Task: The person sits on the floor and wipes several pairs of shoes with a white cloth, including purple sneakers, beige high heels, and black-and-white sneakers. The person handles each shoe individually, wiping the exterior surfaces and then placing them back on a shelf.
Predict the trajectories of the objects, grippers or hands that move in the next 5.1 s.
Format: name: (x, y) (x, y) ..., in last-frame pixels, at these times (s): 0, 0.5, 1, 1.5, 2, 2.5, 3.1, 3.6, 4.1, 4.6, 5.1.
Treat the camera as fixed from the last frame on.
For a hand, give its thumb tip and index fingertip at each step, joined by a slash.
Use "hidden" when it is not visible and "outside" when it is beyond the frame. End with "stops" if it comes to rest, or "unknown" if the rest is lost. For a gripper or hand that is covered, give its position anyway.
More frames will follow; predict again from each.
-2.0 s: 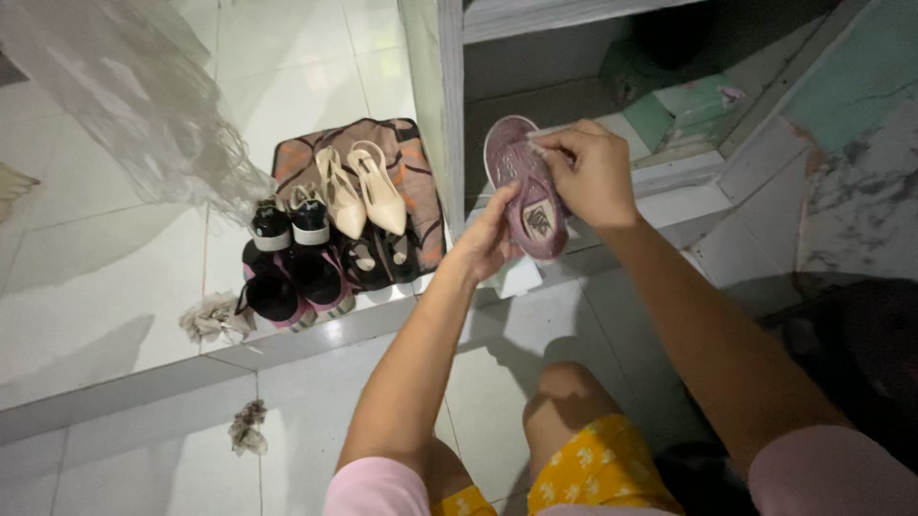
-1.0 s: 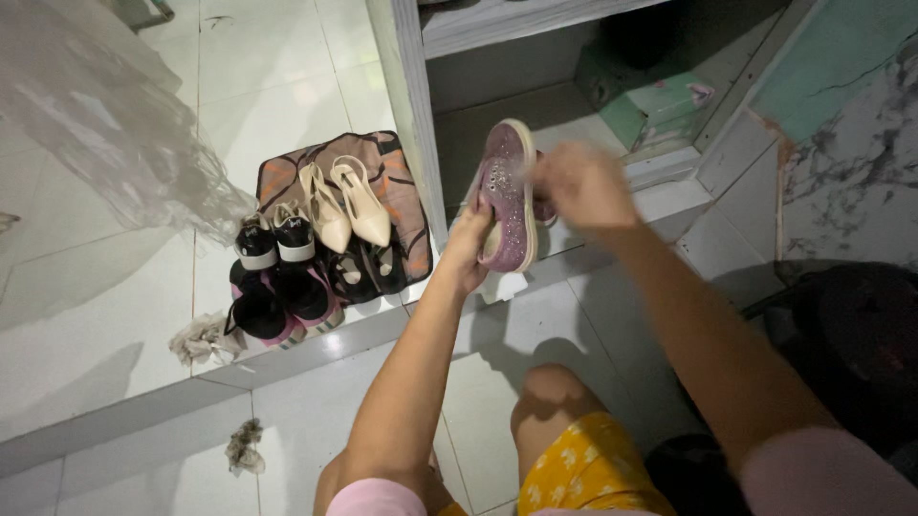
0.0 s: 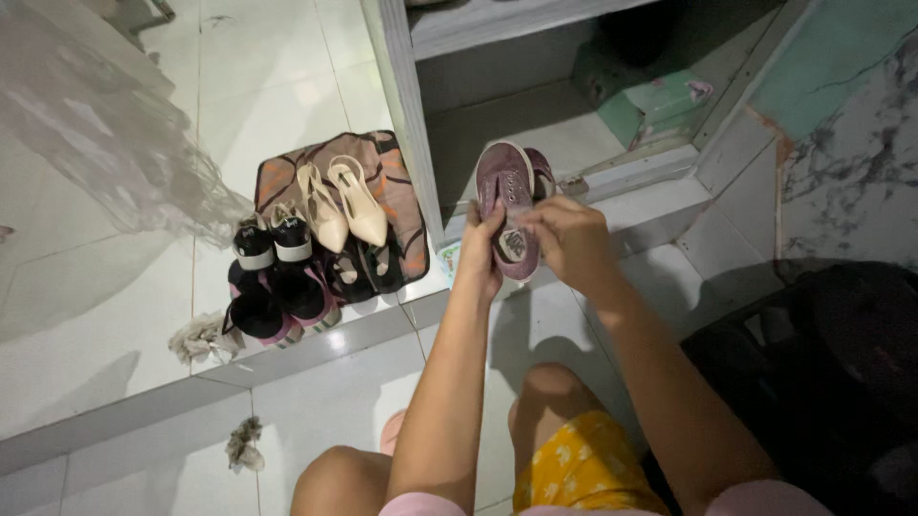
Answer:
purple glitter sneaker: (508, 205) (513, 193) (508, 204) (486, 194) (488, 201) (462, 200) (462, 194) (457, 186) (481, 197) (502, 226) (510, 218)
small white cloth: (522, 219) (547, 147) (510, 153) (500, 225) (510, 242) (523, 217) (485, 160) (470, 213) (479, 230) (518, 169) (523, 168)
left hand: (500, 203)/(493, 190) (474, 192)/(501, 174) (480, 196)/(484, 173) (452, 197)/(467, 173) (451, 189)/(449, 177) (434, 211)/(438, 195) (430, 203)/(453, 182) (458, 194)/(472, 173) (476, 215)/(488, 205) (471, 238)/(501, 229) (473, 230)/(489, 209)
right hand: (532, 224)/(523, 220) (555, 168)/(552, 142) (516, 163)/(511, 156) (512, 228)/(503, 227) (521, 249)/(501, 243) (537, 218)/(512, 205) (502, 169)/(488, 159) (490, 216)/(480, 208) (499, 231)/(491, 227) (528, 169)/(529, 167) (535, 169)/(523, 162)

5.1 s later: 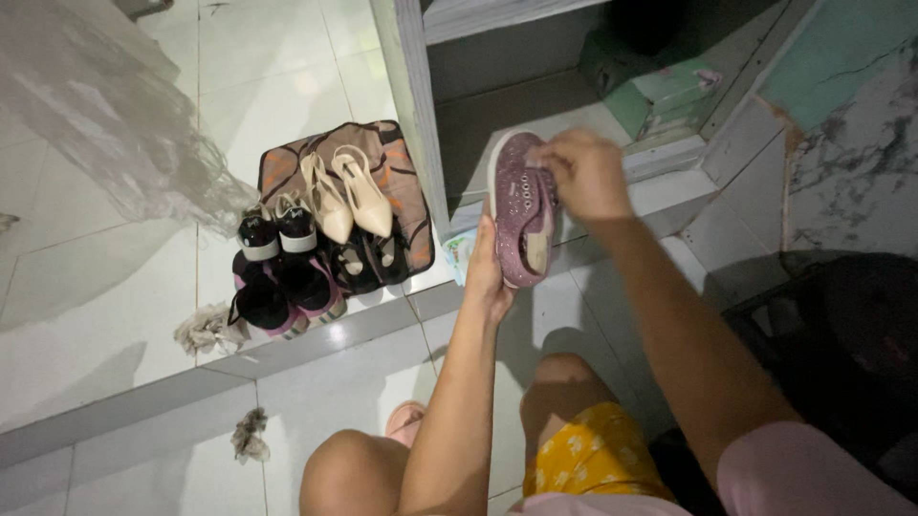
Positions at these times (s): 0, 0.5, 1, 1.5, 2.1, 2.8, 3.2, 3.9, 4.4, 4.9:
purple glitter sneaker: (521, 208) (518, 212) (527, 227) (529, 219) (514, 214) (485, 185) (481, 196) (493, 197) (485, 198) (502, 193)
small white cloth: (536, 156) (521, 163) (521, 152) (520, 154) (515, 168) (511, 184) (493, 252) (520, 152) (491, 234) (515, 205)
left hand: (483, 219)/(500, 198) (482, 219)/(495, 194) (498, 225)/(503, 201) (531, 238)/(489, 211) (526, 223)/(461, 207) (465, 204)/(487, 189) (464, 208)/(489, 191) (475, 209)/(504, 197) (473, 204)/(492, 187) (481, 211)/(505, 200)
right hand: (549, 158)/(538, 150) (536, 164)/(525, 160) (538, 154)/(523, 154) (538, 193)/(511, 173) (519, 206)/(495, 199) (525, 187)/(516, 178) (505, 262)/(492, 255) (533, 152)/(517, 148) (514, 250)/(492, 241) (529, 214)/(509, 205)

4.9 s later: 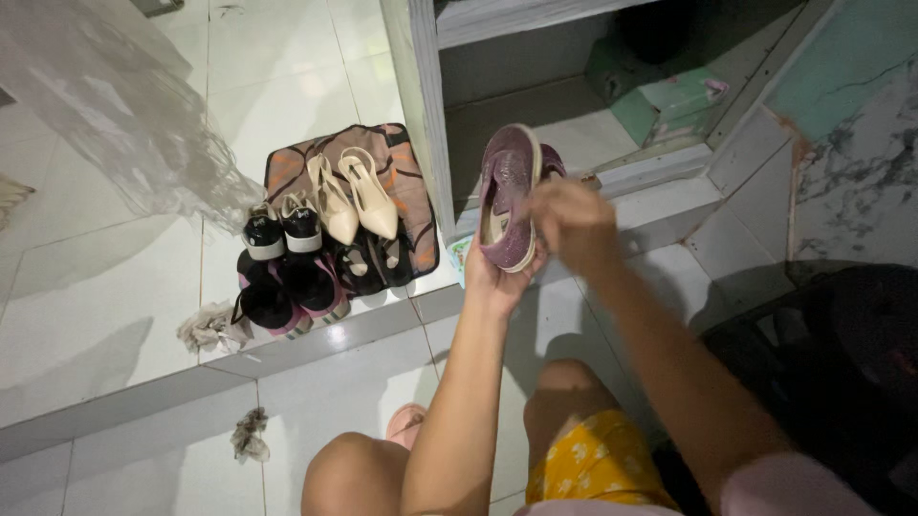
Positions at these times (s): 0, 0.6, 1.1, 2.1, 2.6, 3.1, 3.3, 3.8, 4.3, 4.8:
purple glitter sneaker: (508, 196) (499, 207) (511, 212) (511, 177) (521, 177) (515, 170) (515, 173) (520, 200) (512, 201) (479, 189)
small white cloth: (522, 209) (515, 232) (518, 228) (523, 217) (526, 226) (528, 234) hidden hidden hidden (512, 237)
left hand: (487, 214)/(511, 203) (473, 212)/(479, 188) (484, 220)/(490, 201) (472, 205)/(511, 195) (481, 199)/(504, 191) (472, 191)/(498, 179) (474, 196)/(496, 182) (480, 216)/(498, 209) (474, 209)/(494, 205) (446, 213)/(465, 197)
right hand: (536, 218)/(516, 209) (525, 230)/(519, 229) (528, 195)/(535, 189) (536, 214)/(551, 212) (547, 249)/(541, 245) (528, 235)/(525, 231) (526, 220)/(527, 211) (526, 271)/(522, 267) (526, 254)/(518, 249) (532, 240)/(531, 233)

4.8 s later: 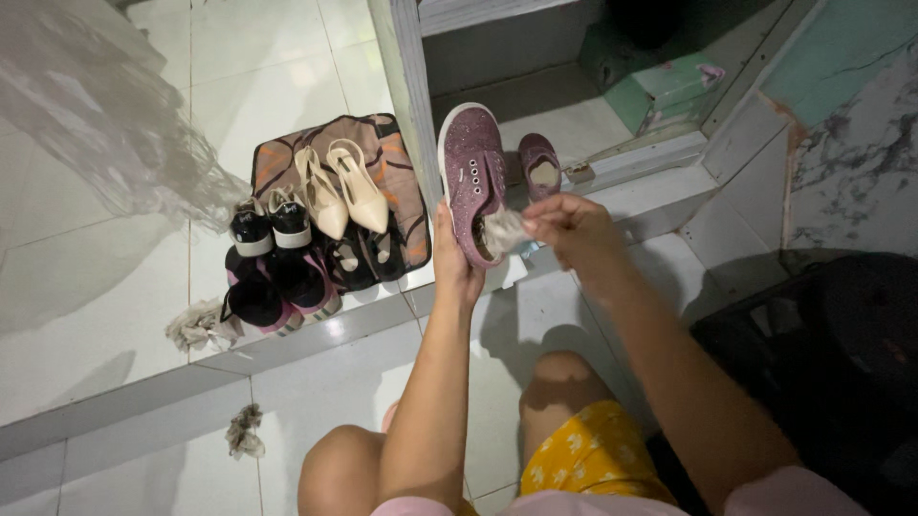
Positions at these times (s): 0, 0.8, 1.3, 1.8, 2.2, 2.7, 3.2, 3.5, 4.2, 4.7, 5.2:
purple glitter sneaker: (470, 181) (498, 188) (520, 185) (510, 191) (503, 186) (505, 192) (513, 200) (515, 206) (494, 226) (515, 162) (507, 161)
purple glitter sneaker: (539, 168) (539, 168) (539, 168) (539, 168) (539, 168) (539, 168) (539, 168) (539, 168) (539, 168) (539, 168) (552, 81)
small white cloth: (505, 229) (521, 239) (530, 244) (514, 256) (525, 226) (531, 237) (535, 246) (528, 146) (539, 247) (528, 181) (523, 187)
left hand: (437, 206)/(457, 188) (461, 213)/(476, 201) (473, 204)/(493, 195) (469, 213)/(488, 199) (466, 207)/(483, 196) (469, 210)/(483, 199) (472, 212)/(485, 200) (457, 226)/(489, 204) (466, 235)/(476, 232) (501, 183)/(501, 170) (507, 190)/(497, 177)
right hand: (525, 232)/(524, 225) (513, 255)/(510, 253) (544, 255)/(538, 250) (523, 261)/(521, 259) (545, 222)/(543, 216) (524, 251)/(518, 247) (548, 253)/(548, 250) (551, 155)/(547, 141) (531, 258)/(534, 244) (514, 194)/(521, 169) (529, 191)/(526, 175)

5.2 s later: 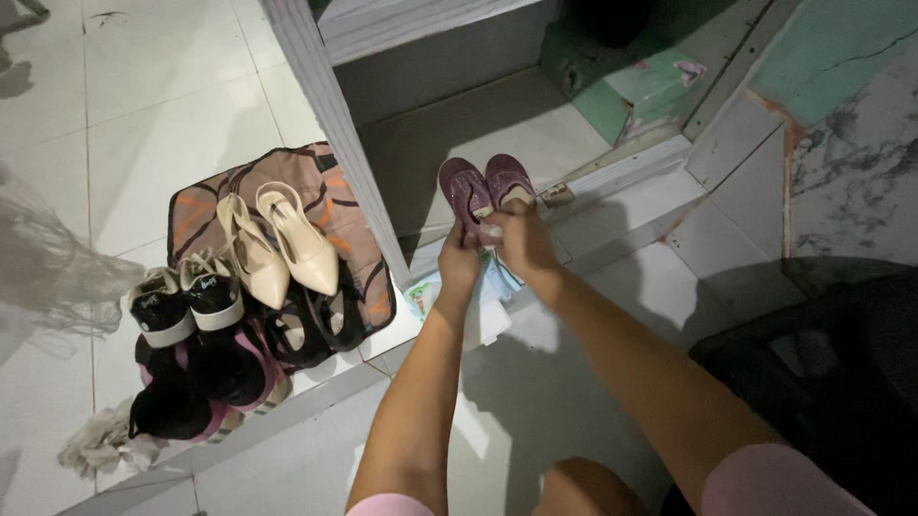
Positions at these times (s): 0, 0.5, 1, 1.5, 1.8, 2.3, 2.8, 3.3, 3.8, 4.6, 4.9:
purple glitter sneaker: (468, 198) (461, 193) (476, 206) (460, 194) (474, 184) (592, 132) (634, 43) (644, 28) (654, 14) (652, 25) (649, 24)
purple glitter sneaker: (511, 185) (509, 182) (519, 187) (510, 184) (527, 198) (646, 165) (705, 31) outside (712, 6) (719, 20) (715, 15)
small white cloth: (489, 231) (495, 222) (523, 214) hidden hidden hidden hidden hidden hidden hidden hidden
left hand: (471, 231)/(459, 216) (476, 240)/(465, 211) (493, 227)/(465, 218) (522, 199)/(484, 201) (506, 202)/(499, 206) (614, 182)/(600, 174) (638, 81)/(635, 66) (677, 22)/(666, 22) (676, 27)/(657, 41) (678, 31)/(668, 7) (694, 31)/(681, 37)
right hand: (496, 235)/(491, 218) (501, 234)/(490, 223) (531, 227)/(516, 212) (527, 208)/(532, 214) (553, 232)/(549, 230) (654, 197)/(710, 165) (684, 79)/(718, 24) (718, 20)/outside (704, 44)/outside (699, 47)/outside (711, 41)/outside

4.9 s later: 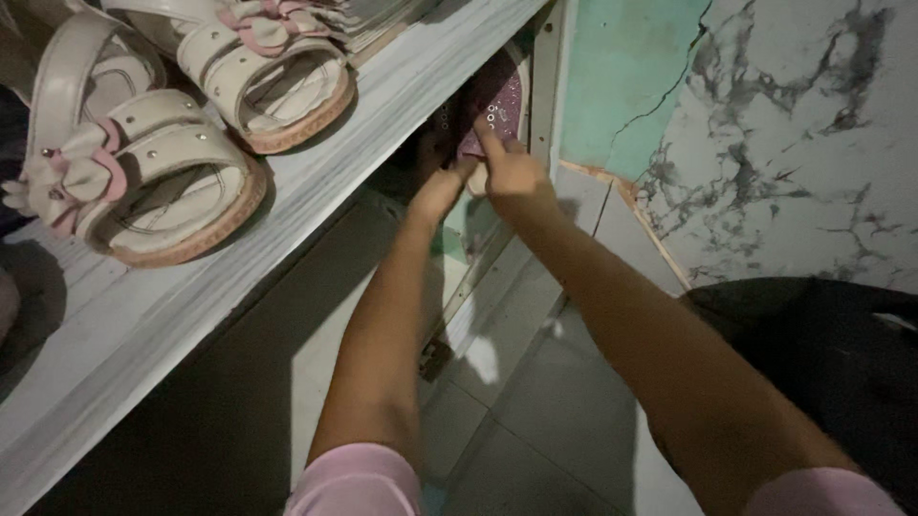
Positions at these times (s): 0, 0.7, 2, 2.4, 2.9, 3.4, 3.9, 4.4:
purple glitter sneaker: (493, 110) (470, 142) stops
left hand: (476, 155)/(470, 155) (440, 238)/(450, 248) outside outside outside outside outside outside
right hand: (493, 170)/(480, 119) (484, 265)/(482, 234) outside outside outside outside outside outside

